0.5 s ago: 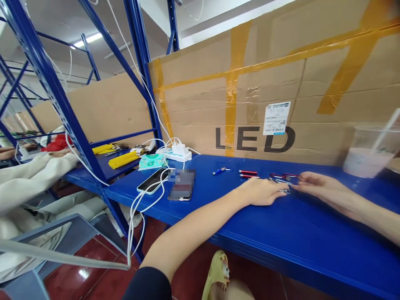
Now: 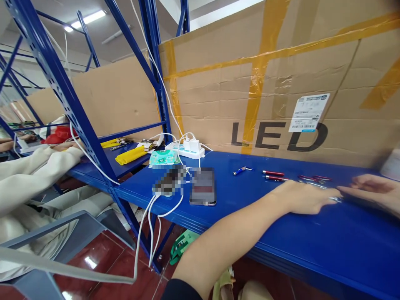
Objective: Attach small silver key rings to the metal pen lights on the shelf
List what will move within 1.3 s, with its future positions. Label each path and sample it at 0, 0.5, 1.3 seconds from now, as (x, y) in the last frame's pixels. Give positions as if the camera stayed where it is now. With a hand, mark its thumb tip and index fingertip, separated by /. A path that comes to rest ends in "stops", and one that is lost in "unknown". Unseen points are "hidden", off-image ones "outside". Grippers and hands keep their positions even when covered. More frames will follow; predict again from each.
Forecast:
blue metal pen light: hidden (342, 197) (373, 192)
left hand: (332, 202)/(336, 197) (317, 196)/(317, 191) (328, 195)/(308, 185)

